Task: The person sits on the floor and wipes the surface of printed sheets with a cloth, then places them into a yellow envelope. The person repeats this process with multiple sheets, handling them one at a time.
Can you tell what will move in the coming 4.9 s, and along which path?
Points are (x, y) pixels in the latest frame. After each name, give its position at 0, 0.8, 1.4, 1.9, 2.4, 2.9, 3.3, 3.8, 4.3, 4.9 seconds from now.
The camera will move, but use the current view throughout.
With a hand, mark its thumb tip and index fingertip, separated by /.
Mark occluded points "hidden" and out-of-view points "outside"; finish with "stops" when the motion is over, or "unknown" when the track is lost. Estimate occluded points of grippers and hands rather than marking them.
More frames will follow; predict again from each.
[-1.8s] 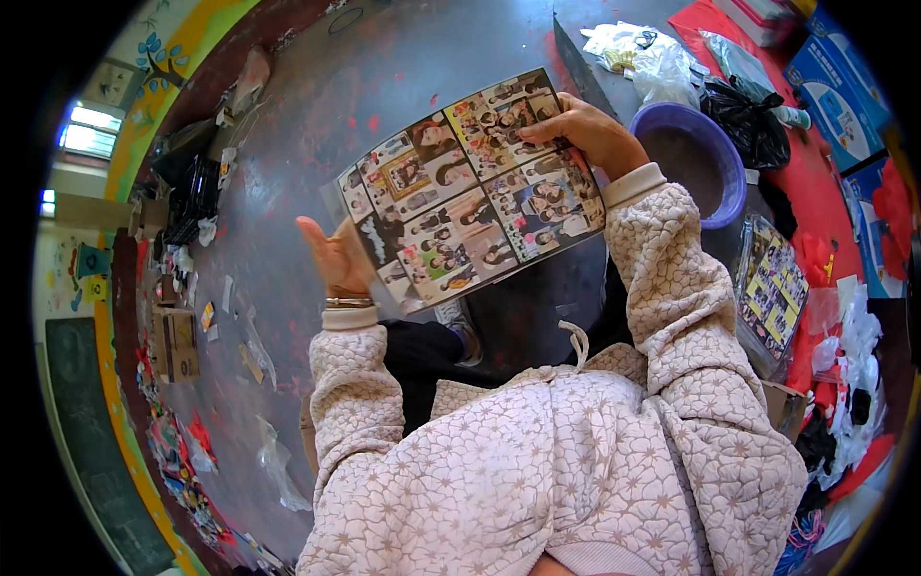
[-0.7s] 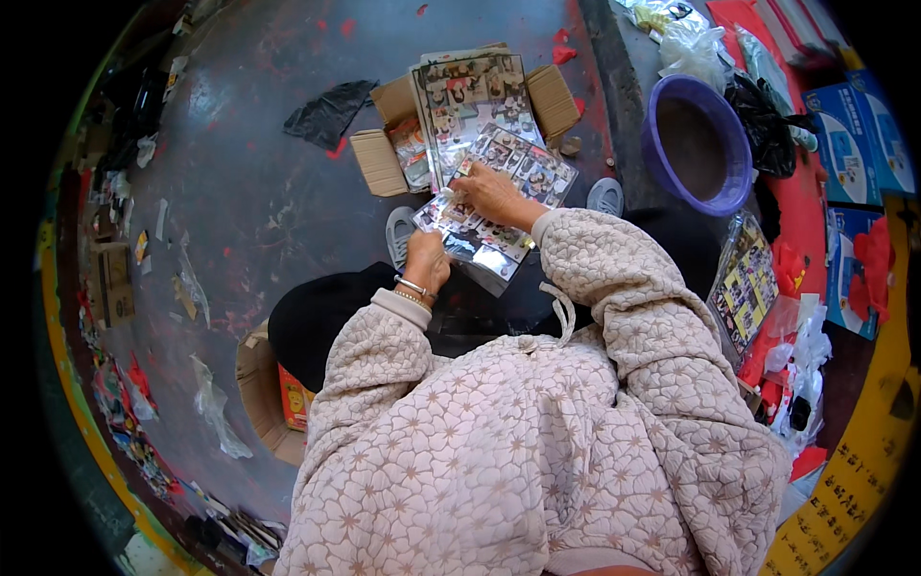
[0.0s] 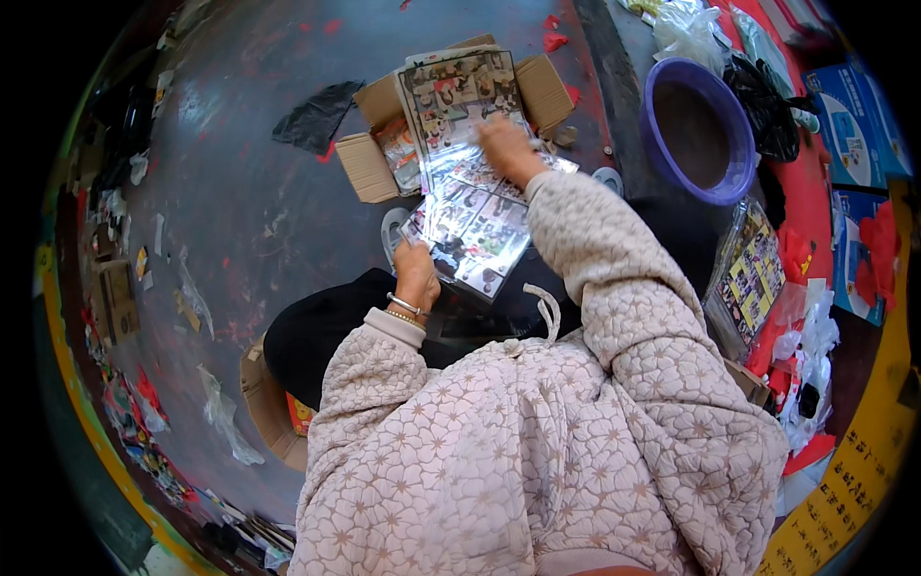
photo sticker sheet with yellow back in clear sleeve: (482, 213) (456, 196) (449, 194) (412, 88) (474, 2) (480, 22) (456, 26) (466, 31) (491, 102) (486, 140)
off-white wiping cloth: (492, 120) (515, 125) (511, 127) (554, 74) (525, 125) (597, 63) (641, 51) (559, 102) (556, 93) (536, 44)
left hand: (422, 241)/(424, 226) (407, 240)/(405, 224) (406, 239)/(405, 224) (324, 166)/(325, 151) (357, 67)/(362, 49) (355, 77)/(368, 65) (344, 90)/(353, 81) (365, 87)/(374, 79) (395, 88)/(415, 75) (407, 131)/(424, 127)
right hand: (491, 141)/(487, 136) (522, 133)/(519, 129) (515, 139)/(516, 134) (567, 28)/(556, 24) (531, 40)/(510, 40) (602, 11)/(593, 9) (666, 8)/(654, 4) (546, 50)/(535, 36) (544, 65)/(546, 60) (545, 7)/(542, 14)

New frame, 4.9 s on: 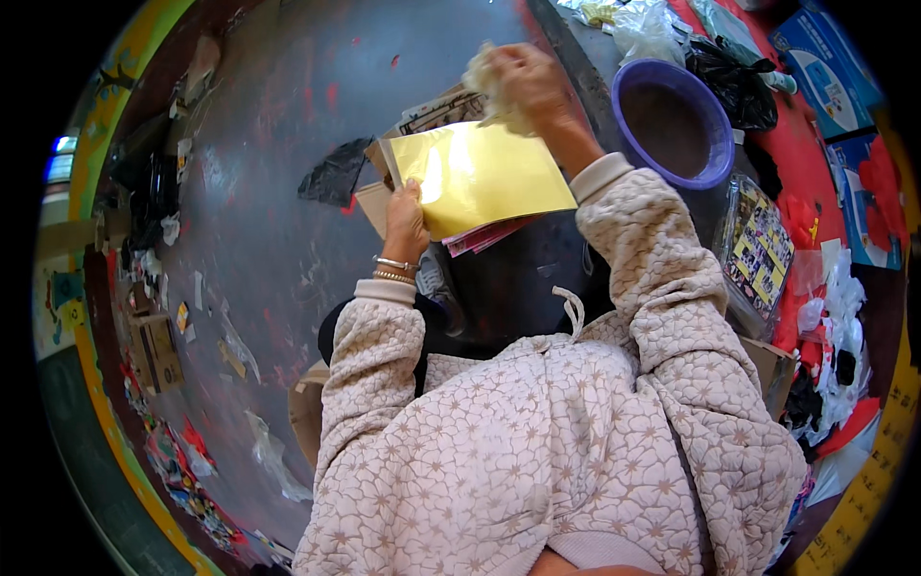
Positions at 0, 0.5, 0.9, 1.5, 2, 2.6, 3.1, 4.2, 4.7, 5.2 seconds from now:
photo sticker sheet with yellow back in clear sleeve: (479, 176) (502, 211) (429, 146) (486, 172) (475, 155) (427, 119) (418, 92) (444, 55) (393, 104) (361, 97)
off-white wiping cloth: (495, 86) (466, 193) (548, 121) (390, 101) (511, 69) (525, 168) (603, 98) hidden (519, 139) (403, 149)
left hand: (411, 179)/(425, 173) (440, 226)/(451, 226) (354, 176)/(372, 165) (393, 153)/(404, 133) (378, 144)/(401, 132) (330, 154)/(354, 135) (312, 161)/(339, 132) (338, 170)/(378, 108) (356, 148)/(375, 117) (368, 145)/(385, 114)
right hand: (493, 53)/(494, 58) (473, 201)/(467, 198) (553, 101)/(555, 99) (393, 84)/(394, 80) (520, 34)/(512, 37) (480, 185)/(476, 186) (613, 60)/(599, 70) (532, 50)/(511, 36) (471, 79)/(455, 83) (417, 157)/(424, 143)

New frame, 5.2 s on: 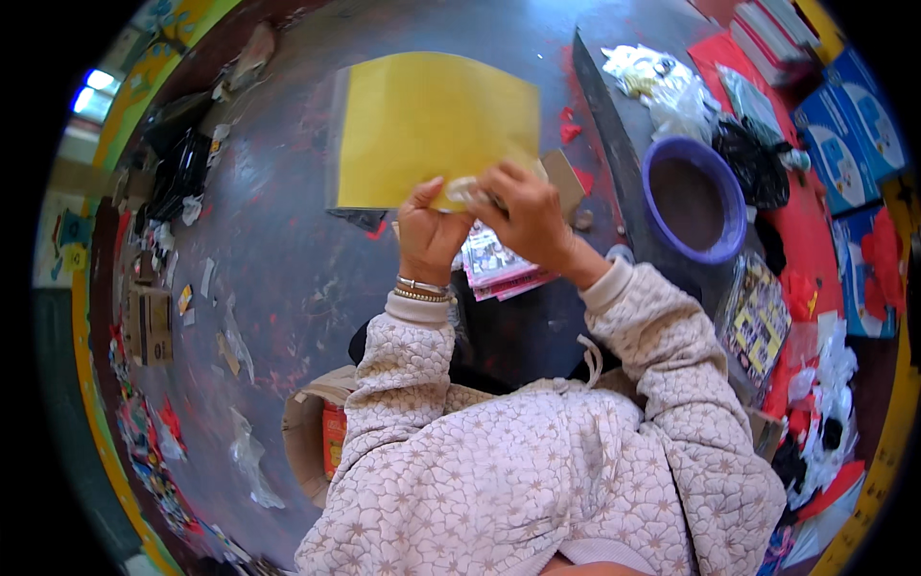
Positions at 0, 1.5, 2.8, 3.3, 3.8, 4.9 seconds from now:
photo sticker sheet with yellow back in clear sleeve: (435, 132) (509, 215) (500, 211) (512, 216) (512, 235) (521, 247)
off-white wiping cloth: (469, 192) (604, 198) (601, 157) (554, 151) hidden (542, 150)
left hand: (432, 179)/(452, 153) (450, 197)/(465, 152) (450, 185)/(460, 179) (458, 153)/(460, 139) (469, 166)/(471, 129) (490, 256)/(506, 164)
right hand: (480, 202)/(489, 191) (581, 140)/(574, 154) (661, 99)/(584, 101) (562, 155)/(554, 152) (511, 182)/(510, 173) (550, 121)/(557, 122)

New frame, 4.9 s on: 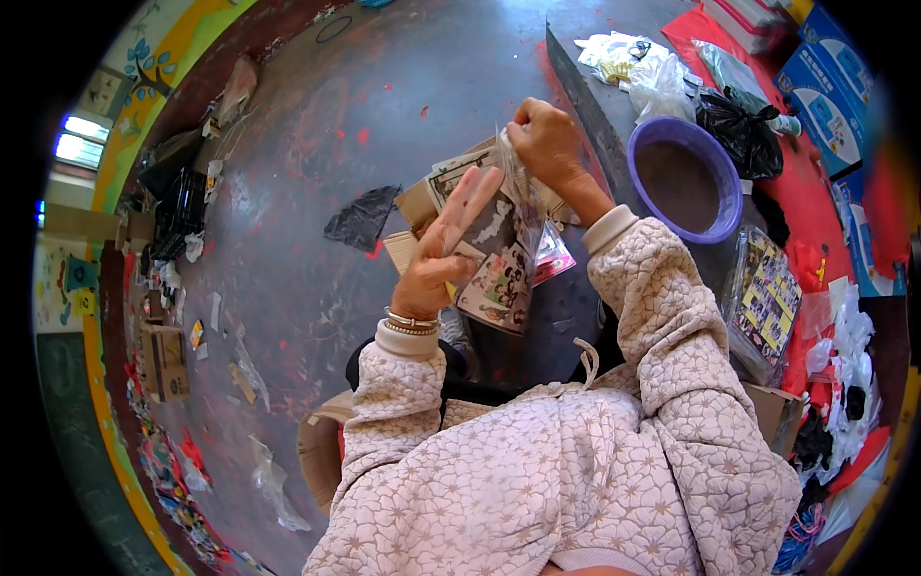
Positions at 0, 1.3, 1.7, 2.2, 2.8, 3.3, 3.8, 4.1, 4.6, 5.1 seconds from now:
photo sticker sheet with yellow back in clear sleeve: (499, 252) (485, 249) (485, 225) (483, 234) (489, 249) (466, 228) (467, 239) (462, 226) (477, 248) (483, 229)
off-white wiping cloth: (511, 151) (554, 178) (569, 162) (567, 170) (487, 164) (587, 119) (552, 154) (551, 157) (542, 183) (551, 135)
left hand: (463, 266)/(470, 171) (424, 221)/(442, 164) (382, 227)/(404, 164) (423, 208)/(436, 168) (447, 240)/(445, 166) (399, 238)/(401, 160) (389, 236)/(405, 158) (390, 234)/(403, 159) (413, 219)/(433, 163) (437, 226)/(448, 172)
right hand: (514, 121)/(522, 120) (517, 139)/(516, 140) (542, 115)/(537, 110) (545, 124)/(545, 120) (494, 146)/(493, 138) (606, 69)/(591, 71) (552, 105)/(544, 100) (559, 107)/(537, 108) (521, 140)/(515, 139) (533, 126)/(541, 116)

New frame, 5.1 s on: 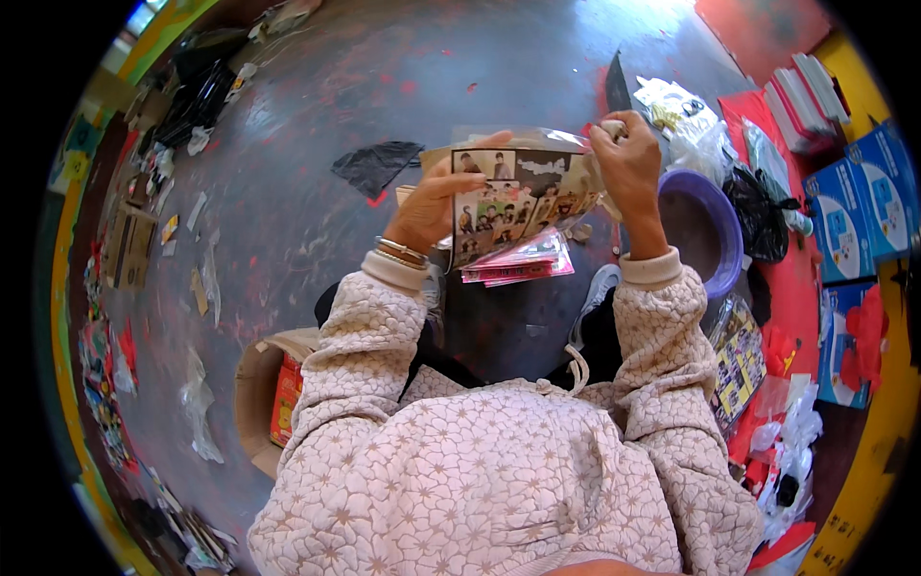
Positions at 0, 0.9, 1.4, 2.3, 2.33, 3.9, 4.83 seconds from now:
photo sticker sheet with yellow back in clear sleeve: (518, 202) (535, 250) (545, 230) (515, 233) (513, 233) (475, 233) (527, 209)
off-white wiping cloth: (609, 144) (604, 123) (607, 161) (560, 171) (544, 177) (541, 268) hidden
left hand: (481, 180)/(506, 137) (526, 187)/(524, 179) (482, 154)/(489, 148) (468, 222)/(476, 213) (472, 223)/(480, 212) (456, 248)/(472, 242) (439, 255)/(456, 241)
right hand: (597, 129)/(605, 124) (609, 103)/(607, 104) (624, 110)/(625, 120) (578, 131)/(572, 131) (557, 142)/(553, 138) (527, 246)/(528, 248) (634, 203)/(588, 180)

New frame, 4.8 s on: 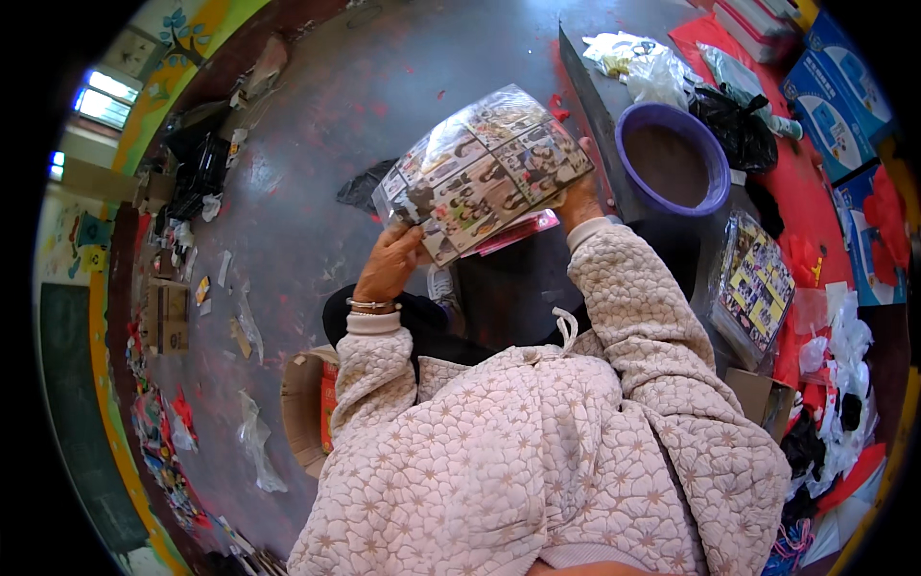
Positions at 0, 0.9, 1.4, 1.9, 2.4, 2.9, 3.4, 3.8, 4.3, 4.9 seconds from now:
photo sticker sheet with yellow back in clear sleeve: (485, 170) (457, 69) (432, 84) (441, 101) (478, 136) (503, 173) (515, 173) (503, 180) (495, 178) (517, 175)
off-white wiping cloth: hidden (549, 164) (537, 163) (419, 90) (540, 20) (528, 103) (564, 74) (515, 113) (486, 117) (460, 106)
left hand: (418, 227)/(432, 213) (338, 139)/(390, 86) (410, 123)/(419, 100) (436, 141)/(441, 110) (444, 160)/(454, 119) (479, 176)/(493, 149) (480, 178)/(496, 155) (480, 184)/(494, 155) (493, 147)/(501, 133) (479, 153)/(484, 135)
right hand: (585, 139)/(537, 133) (547, 96)/(542, 87) (539, 103)/(527, 107) (431, 99)/(420, 66) outside (500, 93)/(492, 68) (554, 43)/(539, 32) (510, 98)/(504, 84) (484, 105)/(491, 98) (456, 113)/(457, 101)

